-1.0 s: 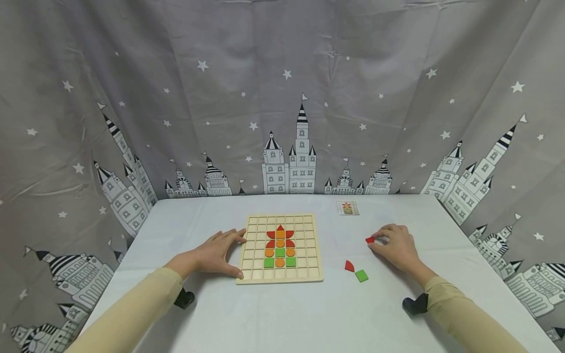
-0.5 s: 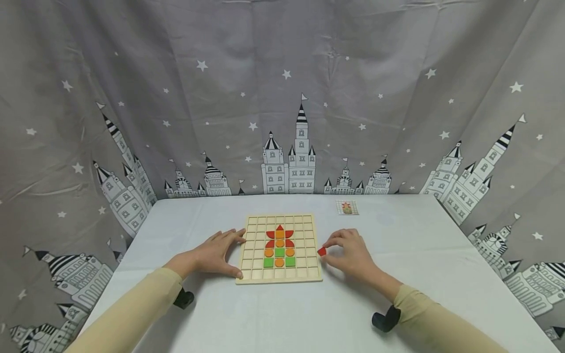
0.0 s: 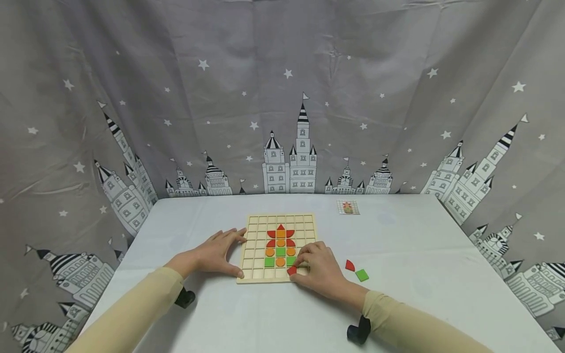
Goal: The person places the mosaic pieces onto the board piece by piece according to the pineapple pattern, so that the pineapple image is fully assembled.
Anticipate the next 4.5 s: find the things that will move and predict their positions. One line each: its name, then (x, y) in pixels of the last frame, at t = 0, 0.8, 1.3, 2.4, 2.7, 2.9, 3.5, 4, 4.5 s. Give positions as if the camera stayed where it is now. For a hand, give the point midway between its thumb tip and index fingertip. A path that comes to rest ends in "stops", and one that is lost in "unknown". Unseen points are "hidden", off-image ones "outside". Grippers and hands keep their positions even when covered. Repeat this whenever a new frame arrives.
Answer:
red quarter-circle mosaic piece: (350, 266) (350, 266) hidden (343, 262) (342, 260) (342, 261) (339, 259) stops
right hand: (283, 273) (284, 271) (305, 254) (331, 262) (332, 260) (333, 260) (326, 260) (331, 261) (331, 260)

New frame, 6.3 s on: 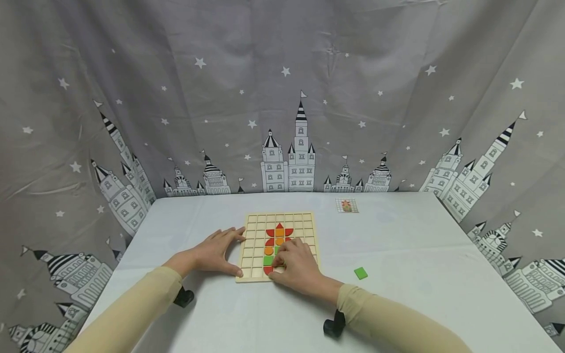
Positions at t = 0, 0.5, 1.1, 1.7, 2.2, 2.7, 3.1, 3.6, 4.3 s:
green square mosaic piece: (360, 273) (360, 273) (360, 273) (361, 273) (356, 270) (356, 270) (354, 269) (309, 263) (280, 270)
right hand: (262, 271) (264, 265) (335, 254) (353, 274) (348, 269) (347, 270) (346, 269) (302, 264) (272, 270)

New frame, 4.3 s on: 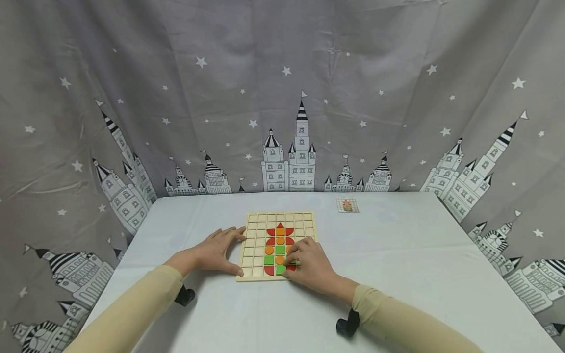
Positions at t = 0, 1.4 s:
right hand: (273, 269) (341, 247)

